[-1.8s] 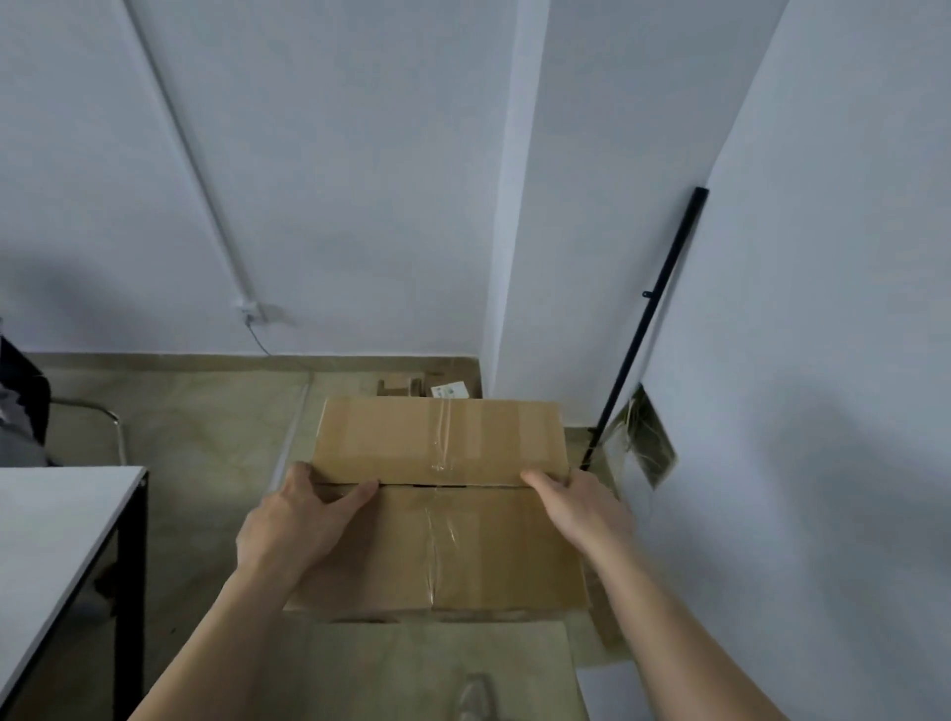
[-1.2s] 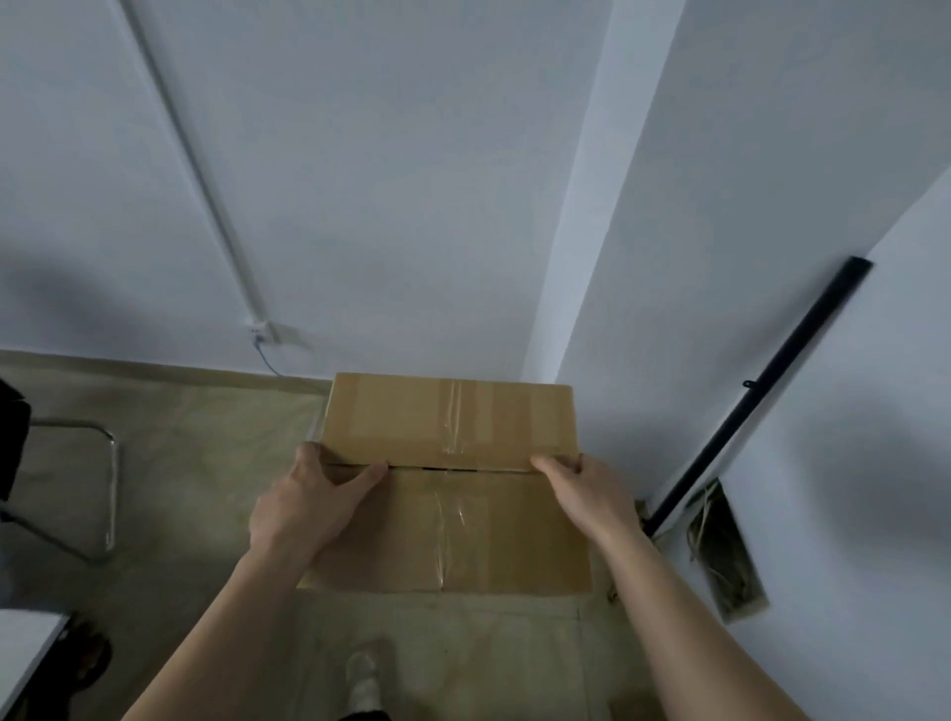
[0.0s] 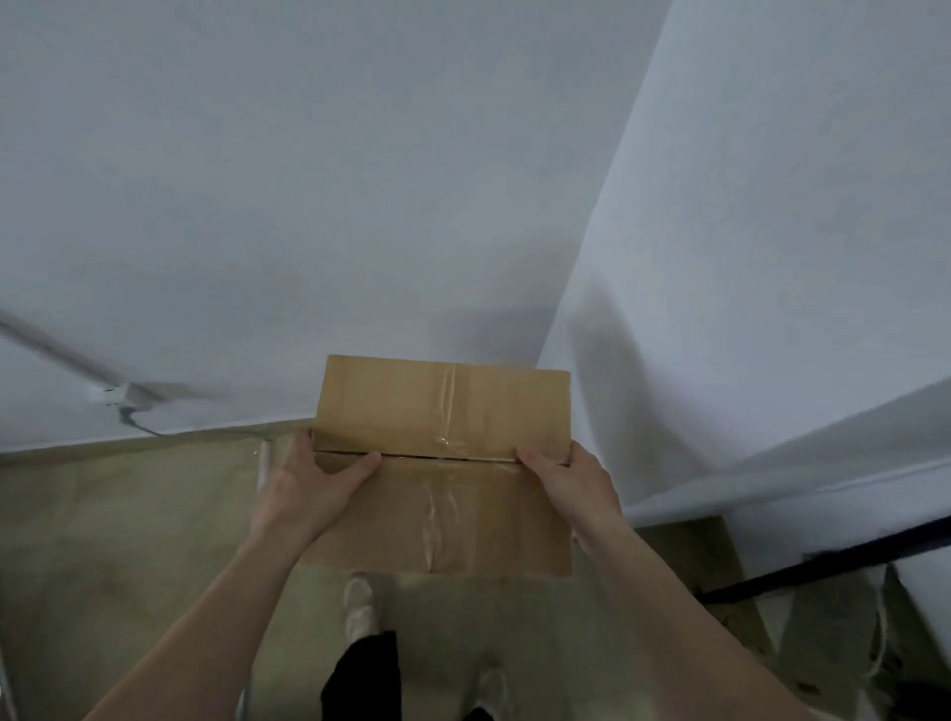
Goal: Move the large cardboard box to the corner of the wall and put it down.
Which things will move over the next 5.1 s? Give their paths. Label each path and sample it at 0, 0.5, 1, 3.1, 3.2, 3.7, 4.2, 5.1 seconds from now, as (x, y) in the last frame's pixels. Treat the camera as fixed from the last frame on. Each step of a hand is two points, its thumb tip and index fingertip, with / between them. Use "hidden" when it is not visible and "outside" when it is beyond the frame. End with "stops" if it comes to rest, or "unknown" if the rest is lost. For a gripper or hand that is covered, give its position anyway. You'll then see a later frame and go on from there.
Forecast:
large plain taped cardboard box: (441, 465) (427, 423) (461, 445) (481, 453) (481, 446) (480, 456) (481, 463) (491, 453)
left hand: (384, 449)/(328, 437) (397, 417)/(362, 408) (438, 426)/(406, 416) (462, 431)/(439, 403) (456, 427)/(434, 396) (452, 436)/(433, 407) (459, 436)/(446, 406) (479, 422)/(476, 386)
right hand: (514, 437)/(536, 439) (475, 418)/(491, 422) (499, 434)/(513, 445) (534, 471)/(517, 473) (534, 462)/(516, 465) (533, 475)/(514, 477) (532, 496)/(509, 500) (536, 498)/(512, 490)

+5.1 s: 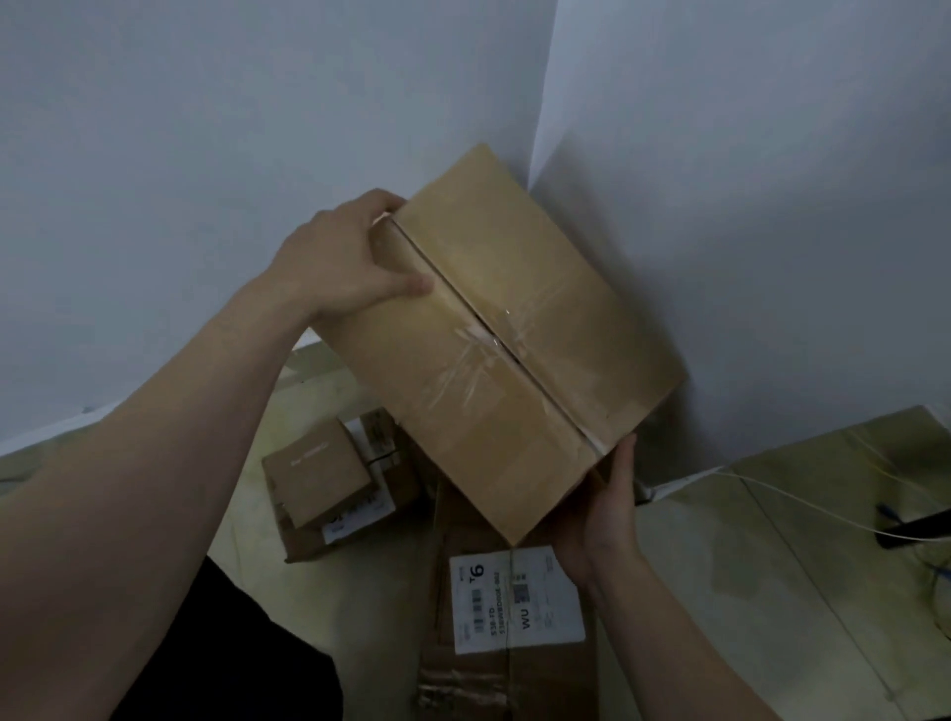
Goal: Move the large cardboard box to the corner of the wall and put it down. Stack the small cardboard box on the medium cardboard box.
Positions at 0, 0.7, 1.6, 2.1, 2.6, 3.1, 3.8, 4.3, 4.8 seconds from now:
large plain taped cardboard box: (498, 342) (493, 327) (534, 370) (384, 501) stops
medium worn cardboard box with shipping label: (508, 617) (508, 617) (508, 617) (508, 617) (536, 665) (557, 434) (549, 357) (549, 327) (549, 327)
small flat cardboard box with shipping label: (354, 498) (354, 498) (354, 498) (354, 498) (354, 498) (354, 498) (354, 498) (338, 507) (339, 483)
left hand: (443, 282)/(414, 209) (467, 314)/(460, 241) (461, 408)/(427, 366) (496, 556)/(443, 535) (472, 537)/(460, 506) (441, 375)/(410, 352) (299, 476)/(318, 503) (287, 471)/(269, 489) (313, 469)/(299, 466)
right hand: (624, 431)/(552, 435) (597, 457)/(548, 459) (529, 431)/(523, 453) (536, 535)/(569, 534) (556, 540)/(562, 517) (556, 341)/(597, 313) (432, 385)/(489, 283) (330, 449)/(332, 413) (334, 489)/(359, 442)

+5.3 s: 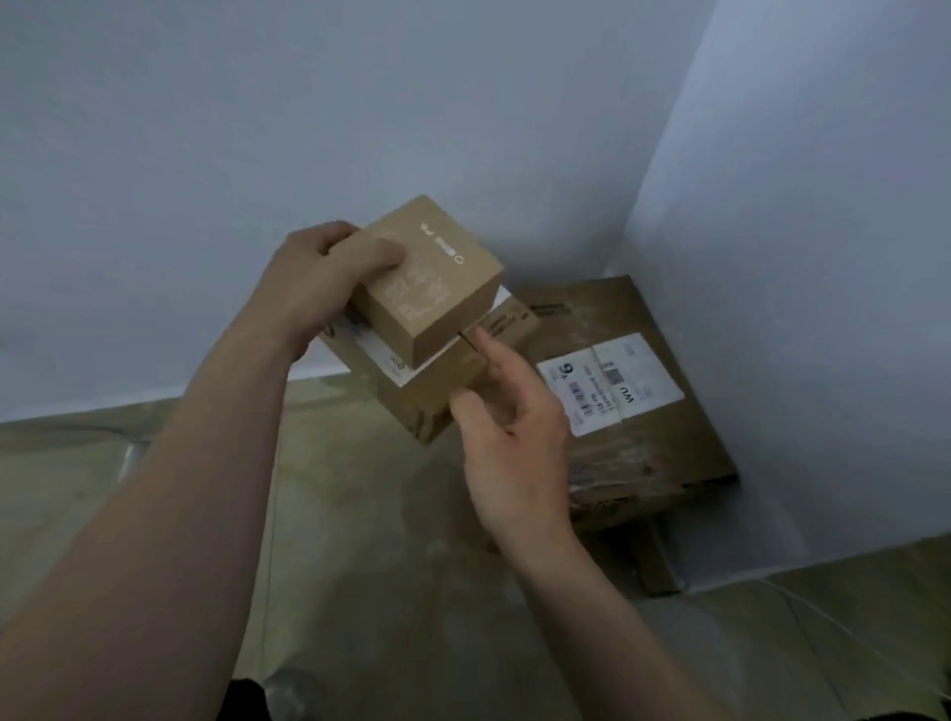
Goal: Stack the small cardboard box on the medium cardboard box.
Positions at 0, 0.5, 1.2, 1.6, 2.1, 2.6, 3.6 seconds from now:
small flat cardboard box with shipping label: (428, 372) (417, 538) outside (423, 680) (422, 610) (361, 522) (615, 400)
tiny brown box with white lettering: (421, 278) (449, 393) (453, 476) (431, 500) (383, 603) (349, 494) (633, 308)
left hand: (396, 245)/(393, 260) (440, 381)/(434, 391) (447, 478)/(440, 453) (426, 502)/(420, 475) (409, 582)/(361, 547) (356, 462)/(345, 479) (655, 275)/(572, 300)
right hand: (454, 396)/(469, 323) (445, 440)/(453, 406) outside/(479, 665) (444, 656)/(454, 654) (458, 588)/(456, 585) (403, 478)/(402, 471) (686, 287)/(705, 230)

